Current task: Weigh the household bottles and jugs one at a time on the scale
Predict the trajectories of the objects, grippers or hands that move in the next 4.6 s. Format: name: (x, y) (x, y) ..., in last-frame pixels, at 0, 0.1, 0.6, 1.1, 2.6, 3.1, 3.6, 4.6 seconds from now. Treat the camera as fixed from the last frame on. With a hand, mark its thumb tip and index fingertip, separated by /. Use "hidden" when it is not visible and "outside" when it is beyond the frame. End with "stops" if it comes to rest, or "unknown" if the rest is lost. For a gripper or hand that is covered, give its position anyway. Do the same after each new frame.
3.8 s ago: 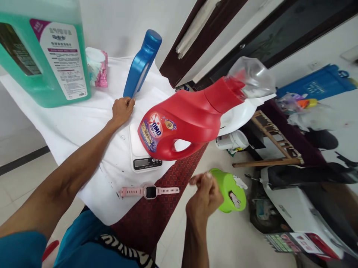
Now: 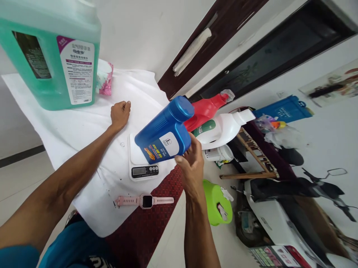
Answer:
blue plastic bottle: (164, 134) (163, 134) (165, 132) (195, 142) stops
large jug of green liquid: (56, 56) (56, 56) (56, 56) (56, 56) hidden (106, 82) (192, 114) (183, 103)
right hand: (178, 154)/(184, 136) (197, 160)/(191, 145) (161, 144)/(175, 138) (198, 144)/(204, 147) unknown

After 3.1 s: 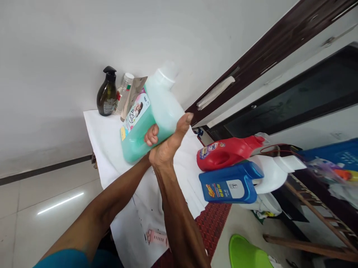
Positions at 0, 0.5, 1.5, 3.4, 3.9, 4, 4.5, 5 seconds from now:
large jug of green liquid: (151, 119) (228, 155) (219, 138) stops
pink and teal wet wipes pack: (147, 115) (147, 115) (147, 115) (147, 115) (141, 110) (144, 113) (169, 115) (184, 181)
right hand: (183, 114)/(153, 130) outside/(256, 211) (270, 230)/(241, 210) (146, 123)/(158, 108) (138, 121)/(142, 105) (140, 120)/(149, 107) (172, 117)/(175, 120) (189, 190)/(196, 182)

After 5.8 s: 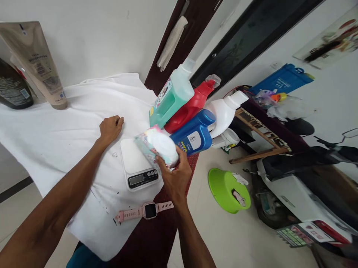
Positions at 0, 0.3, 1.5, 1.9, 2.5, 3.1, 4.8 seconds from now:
pink and teal wet wipes pack: (158, 147) (167, 138) (170, 141) stops
beige squeeze tube: (38, 64) (38, 64) (38, 64) (31, 46) (69, 66) (168, 130) (179, 92)
left hand: (122, 118)/(119, 127) (122, 119)/(118, 127) (106, 100)/(101, 107) (65, 84)/(20, 57) (91, 82)/(72, 84) (167, 146)/(155, 135) (122, 93)/(97, 67)
right hand: (159, 155)/(172, 145) (166, 144)/(177, 137) (169, 165)/(165, 165) (173, 164)/(169, 167) (174, 162)/(171, 168) (177, 163)/(172, 167) (173, 163)/(169, 164)

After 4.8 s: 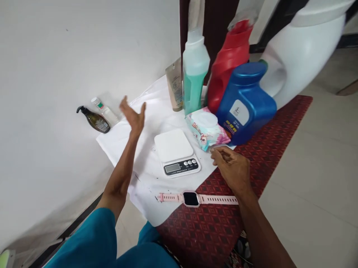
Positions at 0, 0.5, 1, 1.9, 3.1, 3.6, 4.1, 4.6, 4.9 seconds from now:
dark green pump bottle: (96, 121) (98, 130) (100, 140) (172, 128) (177, 99) stops
small clear bottle with white cap: (105, 112) (105, 112) (105, 112) (105, 112) (105, 112) (105, 112) (106, 107) (124, 116) (159, 121)
right hand: (212, 150)/(211, 153) (211, 149)/(210, 153) (214, 148)/(213, 155) (218, 149)/(216, 155) (219, 147)/(215, 152) (213, 149)/(212, 154) (213, 147)/(212, 153) (215, 147)/(214, 153) (217, 147)/(215, 153)

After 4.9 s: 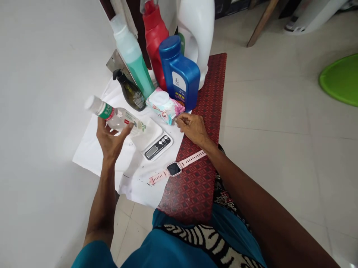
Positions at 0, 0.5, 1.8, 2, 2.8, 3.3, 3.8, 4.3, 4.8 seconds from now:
pink and teal wet wipes pack: (165, 106) (165, 106) (165, 106) (165, 106) (168, 100) (164, 101) (140, 119) (144, 127) (141, 125)
small clear bottle with white cap: (116, 118) (131, 117) (108, 86) (111, 80) stops
left hand: (132, 123)/(115, 114) (141, 125)/(118, 111) (120, 94)/(114, 94) (123, 92)/(117, 91) (180, 104)/(156, 87) (164, 100)/(147, 86) (140, 126)/(124, 108) (126, 139)/(111, 128) (149, 134)/(118, 127)

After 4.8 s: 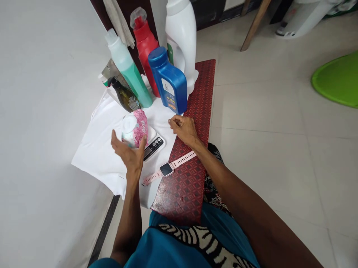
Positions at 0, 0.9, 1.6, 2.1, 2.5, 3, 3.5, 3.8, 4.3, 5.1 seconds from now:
pink and teal wet wipes pack: (134, 128) (80, 142) (77, 143) stops
dark green pump bottle: (125, 97) (125, 97) (126, 97) (113, 101) (124, 121) (126, 122) (125, 123) (94, 121) (78, 120) (76, 119)
left hand: (142, 137)/(114, 130) (82, 147)/(69, 145) (129, 103)/(114, 97) (122, 103)/(112, 100) (135, 126)/(125, 120) (126, 130)/(113, 120) (135, 131)/(122, 126) (105, 126)/(95, 126) (89, 123)/(78, 123) (121, 94)/(109, 86)

